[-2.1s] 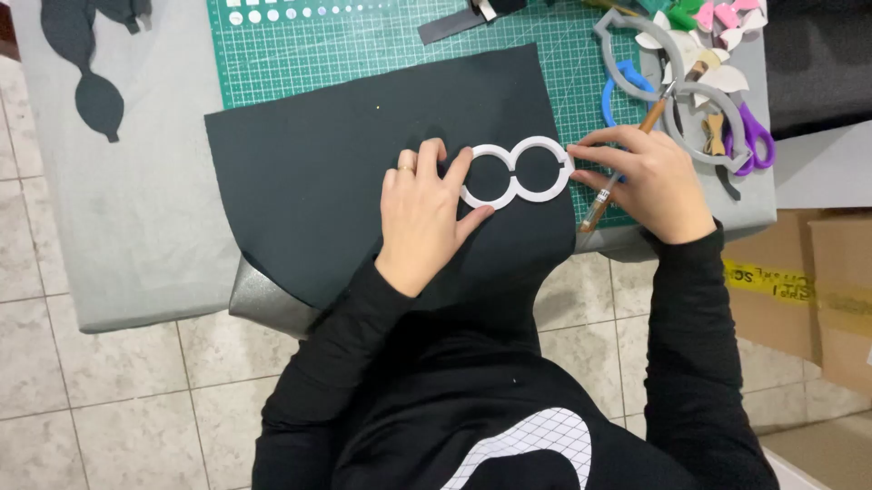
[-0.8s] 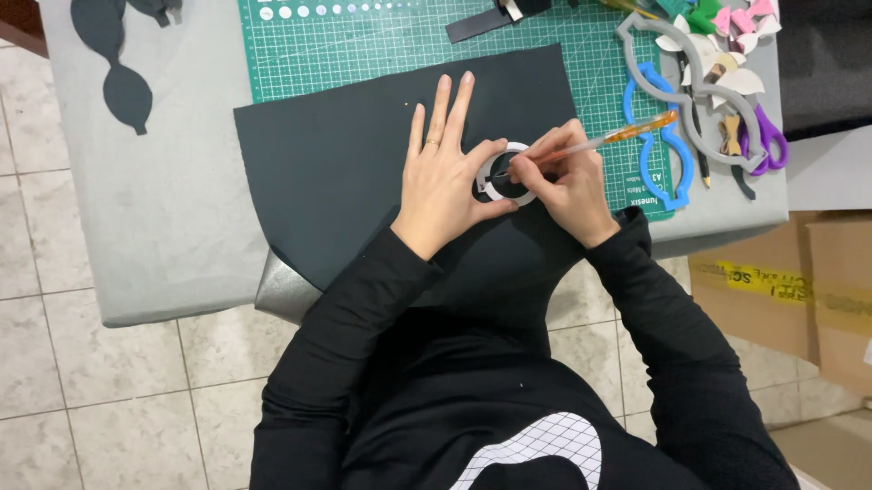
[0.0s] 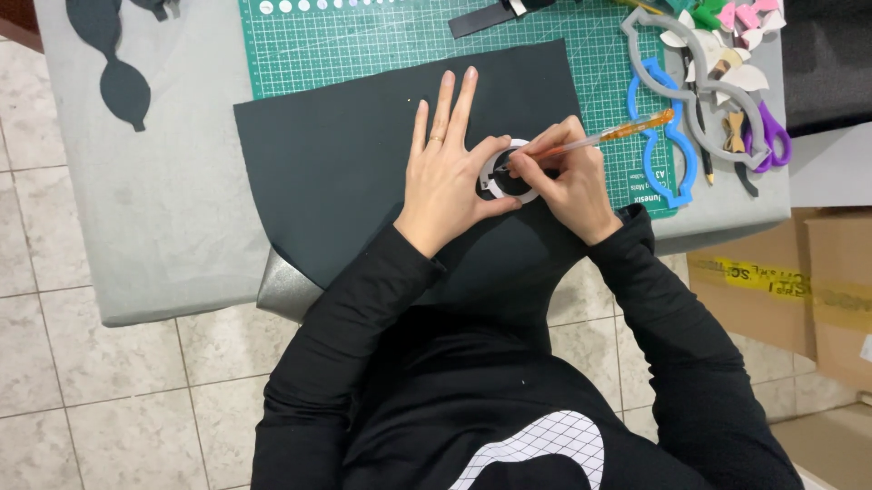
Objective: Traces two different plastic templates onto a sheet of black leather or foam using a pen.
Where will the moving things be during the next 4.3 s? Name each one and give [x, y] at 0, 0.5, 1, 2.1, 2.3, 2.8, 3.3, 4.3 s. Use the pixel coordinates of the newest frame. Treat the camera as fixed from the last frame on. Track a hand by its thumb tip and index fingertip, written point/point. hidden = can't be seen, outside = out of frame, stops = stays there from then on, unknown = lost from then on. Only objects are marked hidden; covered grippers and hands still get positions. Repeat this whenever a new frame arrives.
orange gel pen: [587, 143] [593, 153] [607, 186] [610, 169] [593, 161] [579, 159] [584, 156] [570, 85]
right hand: [517, 158]/[537, 149] [522, 150]/[545, 144] [545, 160]/[567, 158] [542, 151]/[563, 152] [527, 148]/[545, 148] [510, 161]/[531, 156] [514, 165]/[535, 162] [531, 155]/[547, 140]

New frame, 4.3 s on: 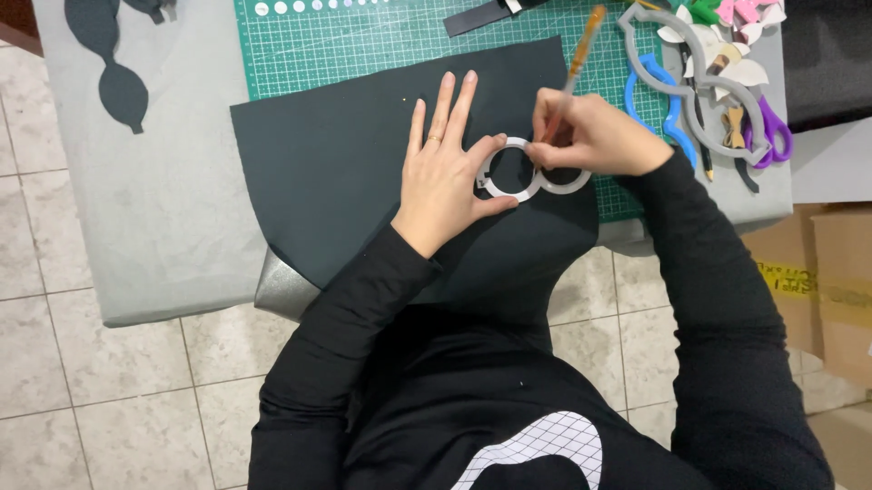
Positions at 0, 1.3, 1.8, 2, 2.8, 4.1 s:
orange gel pen: [568, 84] [556, 108] [574, 136] [575, 137] [642, 138] [666, 165]
right hand: [529, 156]/[546, 140] [514, 174]/[531, 155] [503, 163]/[527, 153] [505, 162]/[530, 152] [568, 145]/[591, 141] [594, 143]/[619, 148]

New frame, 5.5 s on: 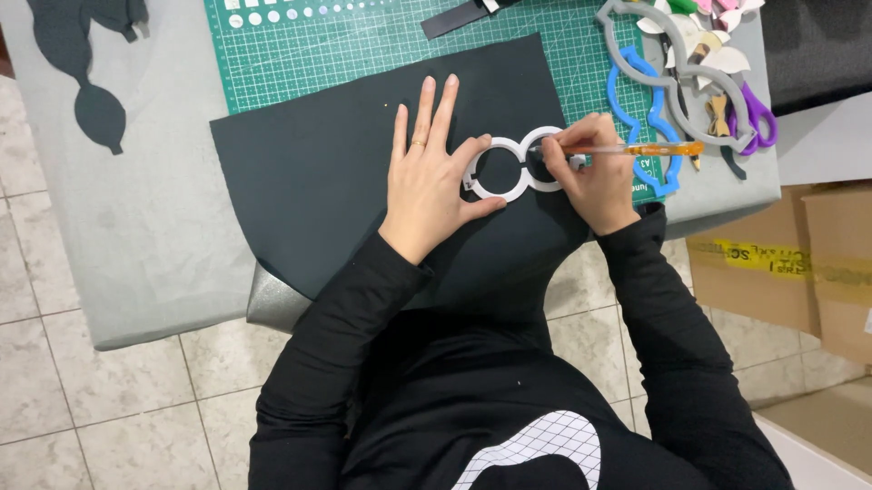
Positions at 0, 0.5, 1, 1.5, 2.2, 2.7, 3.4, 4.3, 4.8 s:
white double-ring plastic template: [523, 163] [523, 163] [523, 162] [524, 162] [525, 162] [525, 162] [523, 163] [500, 140] [277, 194]
orange gel pen: [617, 150] [625, 157] [624, 156] [618, 71] [608, 66] [609, 67] [605, 107] [799, 146] [693, 177]
left hand: [499, 206]/[487, 146] [498, 203]/[487, 145] [498, 205]/[487, 144] [499, 204]/[488, 145] [501, 205]/[486, 146] [501, 205]/[486, 146] [499, 206]/[486, 146] [474, 191]/[440, 126] [282, 237]/[226, 217]
right hand: [546, 141]/[570, 140] [553, 154]/[575, 152] [549, 155]/[573, 153] [568, 141]/[584, 129] [566, 127]/[583, 115] [566, 138]/[584, 123] [539, 156]/[558, 137] [746, 118]/[756, 128] [617, 154]/[644, 154]

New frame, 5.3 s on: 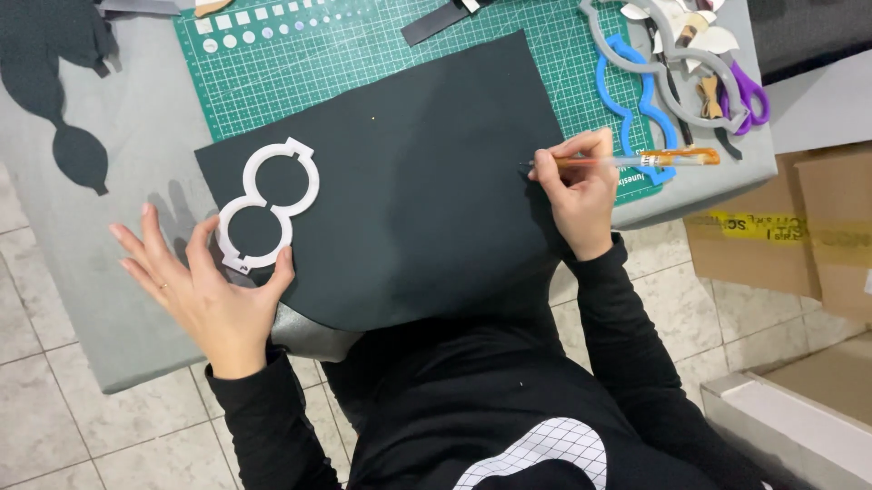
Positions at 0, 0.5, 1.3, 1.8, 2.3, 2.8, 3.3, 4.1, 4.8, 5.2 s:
orange gel pen: [621, 161] [611, 165] [623, 166] [617, 168] [649, 162] [676, 151] [670, 149] [673, 149] [575, 162] [566, 171]
right hand: [539, 154]/[565, 152] [534, 157]/[559, 157] [543, 158]/[569, 159] [540, 158]/[565, 162] [566, 146]/[596, 149] [596, 134]/[625, 138] [590, 131]/[617, 140] [594, 134]/[617, 142] [497, 163]/[521, 158] [493, 170]/[516, 169]

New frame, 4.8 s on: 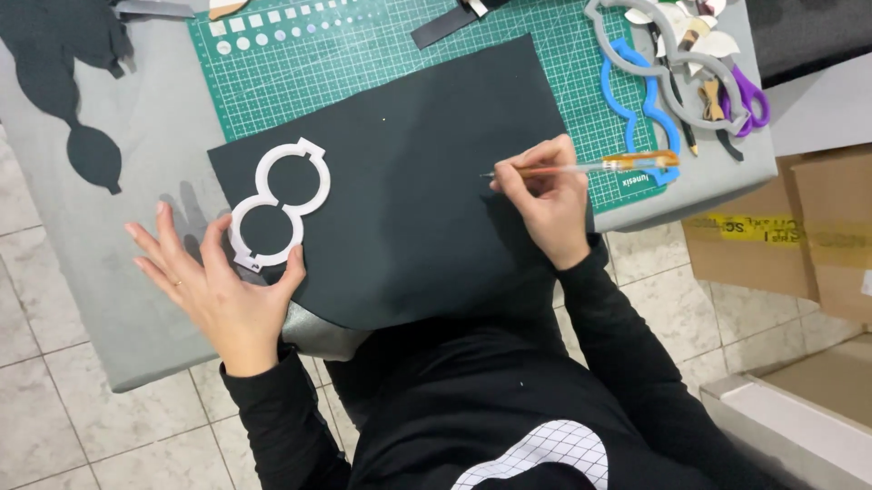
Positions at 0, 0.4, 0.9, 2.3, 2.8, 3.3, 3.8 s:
white double-ring plastic template: [279, 204] [284, 206] [284, 205] [275, 206] [444, 291] [453, 293] [524, 180]
orange gel pen: [580, 167] [571, 176] [573, 175] [711, 192] [566, 280] [570, 285] [643, 223]
left hand: [295, 246]/[234, 227] [298, 246]/[236, 223] [298, 245]/[239, 228] [289, 242]/[230, 226] [427, 319]/[383, 268] [441, 322]/[400, 267] [414, 304]/[348, 245]
right hand: [503, 168]/[527, 163] [499, 175]/[522, 174] [500, 171]/[523, 172] [666, 158]/[674, 166] [512, 260]/[503, 219] [522, 287]/[513, 247] [598, 197]/[615, 171]

